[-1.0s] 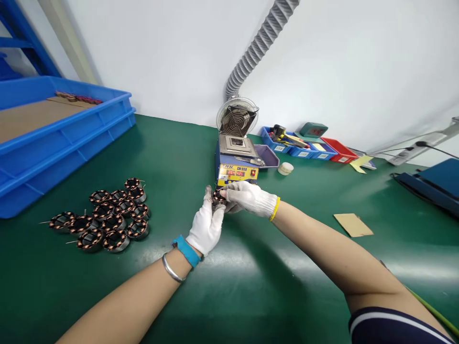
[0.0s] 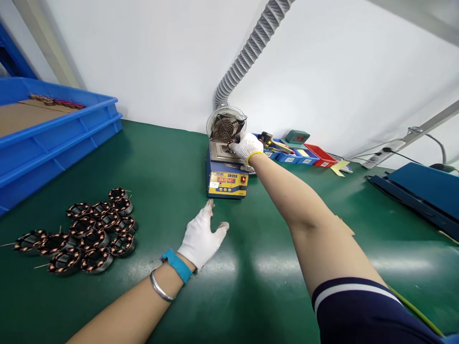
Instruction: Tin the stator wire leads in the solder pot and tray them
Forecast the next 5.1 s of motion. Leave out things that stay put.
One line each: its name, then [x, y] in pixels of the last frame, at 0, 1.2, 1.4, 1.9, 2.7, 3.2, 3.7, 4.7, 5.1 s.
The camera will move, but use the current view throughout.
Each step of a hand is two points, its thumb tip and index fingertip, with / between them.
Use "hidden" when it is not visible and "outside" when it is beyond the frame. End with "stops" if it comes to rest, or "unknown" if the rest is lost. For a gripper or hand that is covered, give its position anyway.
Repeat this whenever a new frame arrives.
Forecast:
copper-wound stator: [236, 141] [262, 203] [267, 215] stops
copper-wound stator: [123, 206] [123, 206] [150, 213] [208, 228] [225, 223] [225, 223] [231, 216] [231, 133] [226, 157]
left hand: [223, 223]/[212, 200] [205, 214]/[195, 198] [157, 196]/[139, 193] [210, 227]/[206, 217] [209, 220]/[206, 227] [213, 223]/[207, 234] [201, 209]/[202, 217] [224, 235]/[221, 216] [221, 218]/[208, 195]

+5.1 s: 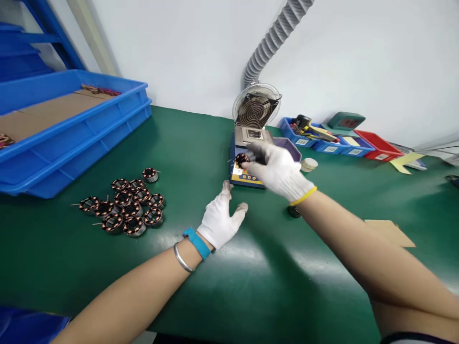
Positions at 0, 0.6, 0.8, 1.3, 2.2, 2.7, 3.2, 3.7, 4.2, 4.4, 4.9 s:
copper-wound stator: [253, 141] [237, 192] [268, 135] [266, 126] [273, 123] [319, 204] [312, 219] stops
copper-wound stator: [156, 202] [156, 202] [156, 202] [156, 202] [156, 202] [156, 202] [194, 207] [227, 212] [224, 211] [226, 210] [245, 204]
left hand: [243, 205]/[231, 181] [242, 207]/[232, 183] [246, 210]/[233, 186] [244, 212]/[236, 189] [244, 213]/[237, 190] [216, 204]/[199, 200] unknown

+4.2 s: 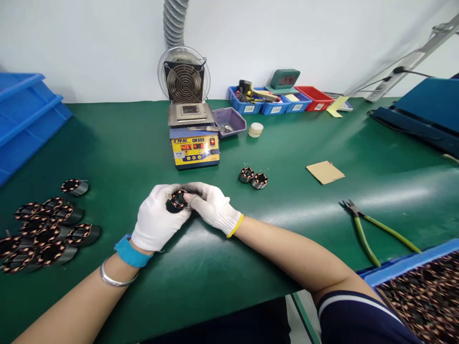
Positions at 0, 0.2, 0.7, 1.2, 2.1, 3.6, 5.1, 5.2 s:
copper-wound stator: [177, 200] [179, 198] [192, 186] [189, 188] [196, 95] [171, 179] [201, 92] [203, 93]
left hand: [188, 202]/[181, 187] [189, 202]/[181, 181] [163, 195]/[166, 203] [160, 193]/[158, 206] [192, 198]/[190, 186] [180, 189]/[170, 168] [191, 199]/[185, 178] [191, 199]/[185, 179]
right hand: [183, 194]/[179, 186] [180, 201]/[181, 182] [192, 192]/[195, 174] [189, 194]/[192, 177] [197, 106]/[198, 92] [170, 172]/[176, 170] [205, 98]/[204, 85] [209, 98]/[209, 84]

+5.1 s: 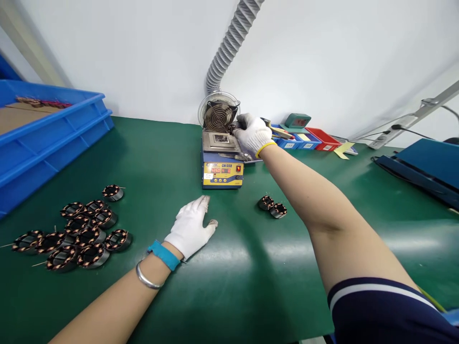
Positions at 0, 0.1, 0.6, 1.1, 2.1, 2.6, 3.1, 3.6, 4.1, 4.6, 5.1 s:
copper-wound stator: [235, 127] [238, 129] [295, 199] [290, 211] stops
copper-wound stator: [118, 240] [118, 240] [118, 240] [153, 231] [202, 218] [203, 219] [206, 209] [212, 204] stops
left hand: [212, 219]/[208, 197] [212, 219]/[208, 198] [190, 221]/[176, 208] unknown
right hand: [236, 131]/[236, 121] [240, 132]/[241, 121] [293, 198]/[285, 195] [228, 216]/[223, 204] [217, 217]/[214, 214] [217, 212]/[217, 214] [205, 216]/[203, 197] [211, 211]/[211, 191] stops

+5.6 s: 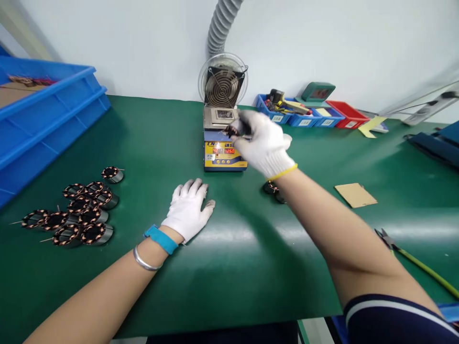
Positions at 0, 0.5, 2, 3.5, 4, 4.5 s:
copper-wound stator: [235, 129] [232, 89] [236, 103] hidden hidden hidden
left hand: [211, 200]/[208, 187] [212, 201]/[208, 187] [214, 196]/[201, 169] [218, 199]/[209, 175] [160, 172]/[144, 157] [178, 194]/[178, 181]
right hand: [234, 139]/[235, 118] [223, 105]/[228, 100] [230, 108]/[233, 106] unknown

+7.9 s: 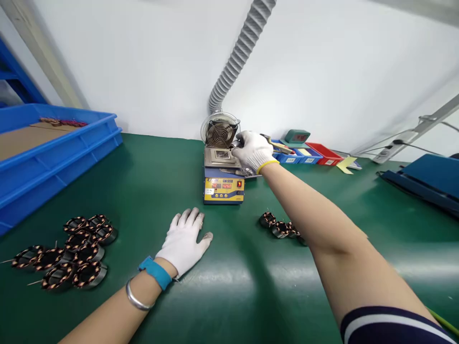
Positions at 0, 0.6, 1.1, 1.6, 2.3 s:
copper-wound stator: [237, 142] [228, 136] [192, 202] [218, 185] [233, 146]
left hand: [207, 231]/[202, 216] [208, 232]/[203, 215] [200, 218]/[189, 196] [212, 230]/[199, 201] [210, 230]/[204, 205]
right hand: [233, 149]/[236, 141] [227, 145]/[227, 136] [192, 201]/[199, 185] [213, 181]/[216, 182] [228, 148]/[234, 147]

